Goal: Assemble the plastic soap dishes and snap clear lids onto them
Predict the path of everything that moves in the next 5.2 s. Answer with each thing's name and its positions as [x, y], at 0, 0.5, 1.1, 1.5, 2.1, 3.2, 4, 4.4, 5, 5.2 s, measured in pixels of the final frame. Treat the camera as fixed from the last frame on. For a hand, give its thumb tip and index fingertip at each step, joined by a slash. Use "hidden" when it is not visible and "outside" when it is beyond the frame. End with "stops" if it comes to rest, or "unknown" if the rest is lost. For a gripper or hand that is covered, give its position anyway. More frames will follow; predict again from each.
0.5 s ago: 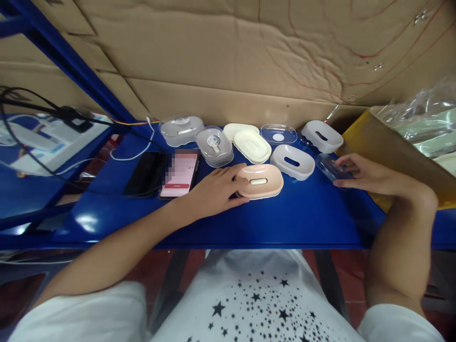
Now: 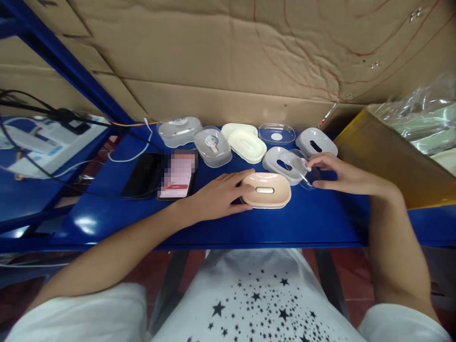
pink slotted soap dish tray: [266, 189] [266, 190] [265, 191] [265, 191] [263, 192] [253, 187] [197, 180] [203, 187] stops
clear lid with sticker: [304, 171] [283, 160] [266, 186] [265, 187] [263, 189] [253, 185] [199, 178] [202, 183] stops
cream soap dish base: [247, 145] [247, 145] [247, 145] [247, 145] [247, 145] [247, 145] [247, 145] [244, 149] [266, 191] [267, 191]
grey slotted soap dish tray: [283, 164] [283, 164] [283, 164] [283, 164] [283, 164] [283, 164] [276, 154] [291, 159] [291, 159] [295, 162]
left hand: [249, 206]/[255, 194] [250, 206]/[257, 187] [251, 208]/[254, 161] [252, 208]/[257, 169] [246, 204]/[257, 168] [254, 216]/[260, 195] [253, 195]/[238, 196] [262, 237]/[251, 234] [252, 212]/[267, 193] [252, 209]/[265, 190]
right hand: [313, 183]/[308, 168] [289, 183]/[292, 164] [282, 205]/[270, 183] [281, 206]/[263, 189] [276, 206]/[259, 190] [269, 206]/[262, 171] [273, 171]/[270, 155] [249, 174]/[247, 168] [304, 176]/[299, 152] [302, 179]/[299, 152]

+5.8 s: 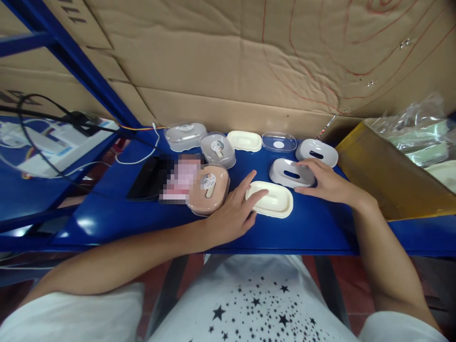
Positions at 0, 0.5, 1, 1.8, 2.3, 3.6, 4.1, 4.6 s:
cream soap dish base: [270, 199] [271, 211] [271, 213] [272, 214] [274, 217] [274, 217] hidden hidden
grey slotted soap dish tray: [292, 174] [272, 193] [269, 197] [270, 198] [273, 200] stops
clear lid with sticker: [279, 143] [279, 143] [279, 143] [283, 159] [279, 159] [278, 168] [278, 196] [274, 198]
left hand: [251, 210]/[266, 194] [252, 208]/[267, 188] [254, 211]/[264, 196] [257, 216]/[266, 192] [257, 215]/[267, 191] [262, 208]/[263, 176] [263, 212]/[267, 185] [265, 216]/[267, 185]
right hand: [296, 188]/[293, 165] [281, 216]/[271, 180] [284, 198]/[274, 172] [287, 172]/[284, 158] [289, 175]/[291, 155] [283, 183]/[283, 159] [287, 218]/[290, 187] [282, 220]/[284, 190]

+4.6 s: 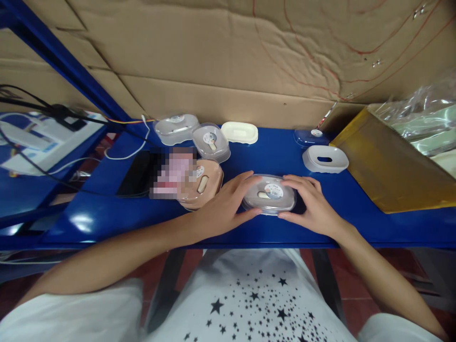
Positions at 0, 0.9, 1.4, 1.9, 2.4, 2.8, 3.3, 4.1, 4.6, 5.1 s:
grey slotted soap dish tray: [269, 196] [268, 190] [263, 170] [256, 155] stops
clear lid with sticker: [269, 192] [269, 187] [264, 166] [257, 151] stops
grey slotted soap dish tray: [325, 159] [325, 159] [325, 159] [325, 159] [321, 172] [287, 208] [276, 211] [269, 207] [273, 205] [267, 181]
cream soap dish base: [239, 132] [239, 132] [239, 132] [239, 132] [239, 132] [239, 132] [239, 132] [262, 138] [301, 164] [307, 182]
left hand: [260, 211]/[262, 178] [252, 206]/[262, 181] [251, 207]/[266, 189] [250, 207]/[267, 191] [252, 209]/[266, 197] [262, 233]/[273, 207] [262, 232]/[271, 205] [260, 229]/[268, 200] [259, 226]/[267, 199] [257, 206]/[260, 183]
right hand: [278, 214]/[280, 183] [279, 207]/[276, 181] [274, 185]/[272, 157] [292, 166]/[291, 144] [321, 183]/[318, 157] [286, 213]/[276, 188] [297, 153]/[293, 142] [268, 151]/[266, 134] [306, 182]/[311, 157] [310, 197]/[307, 170]

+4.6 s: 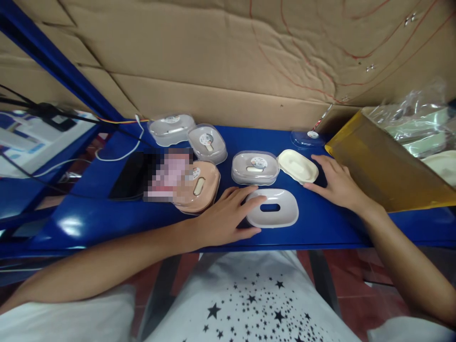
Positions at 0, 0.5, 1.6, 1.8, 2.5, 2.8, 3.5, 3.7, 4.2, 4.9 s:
grey slotted soap dish tray: [271, 208] [266, 185] [285, 184] [286, 188] [269, 189] [269, 189] [268, 190] [269, 191] [272, 195] [272, 196]
cream soap dish base: [298, 166] [304, 184] [277, 204] [277, 204] [270, 205] [271, 206] [269, 206] [270, 208] hidden hidden
clear lid with sticker: [308, 139] [308, 139] [308, 139] [308, 139] [308, 139] [308, 139] [311, 167] [309, 170] [274, 191] [272, 193]
left hand: [257, 228]/[265, 201] [255, 208]/[258, 185] [257, 207]/[260, 184] [257, 211]/[262, 185] [252, 207]/[264, 186] [251, 208]/[262, 189] [252, 210]/[261, 187] [252, 207]/[262, 186] [254, 210]/[262, 180] [255, 210]/[267, 185]
right hand: [303, 184]/[308, 158] [307, 199]/[304, 171] [295, 200]/[291, 170] [297, 208]/[290, 175] [280, 209]/[270, 184] [296, 180]/[289, 156] [307, 173]/[309, 153] [306, 184]/[306, 161] [284, 212]/[274, 182] [273, 214]/[263, 186]

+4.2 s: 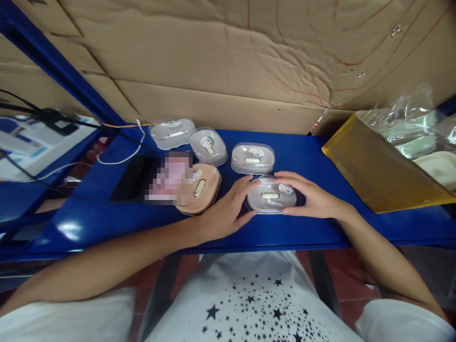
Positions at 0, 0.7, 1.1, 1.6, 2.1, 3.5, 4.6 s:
pink slotted soap dish tray: [198, 188] [198, 188] [198, 188] [210, 179] [189, 202] [244, 198] [270, 167]
clear lid with sticker: [197, 183] [197, 183] [197, 183] [210, 184] [222, 184] [269, 169] hidden
cream soap dish base: hidden hidden hidden hidden hidden [246, 212] [250, 204]
grey slotted soap dish tray: [270, 196] [270, 196] [270, 196] [299, 170] [303, 158] stops
clear lid with sticker: [273, 192] [271, 193] [270, 193] [300, 166] [304, 155] stops
left hand: [254, 211]/[261, 181] [254, 211]/[265, 186] [254, 211]/[265, 186] [227, 184]/[230, 160] [230, 206]/[239, 194] [240, 219]/[255, 185] [249, 225]/[255, 213]
right hand: [283, 212]/[273, 183] [272, 215]/[262, 188] [271, 215]/[260, 187] [299, 181]/[295, 161] [276, 197]/[266, 174] [257, 221]/[248, 198] [289, 181]/[285, 155]

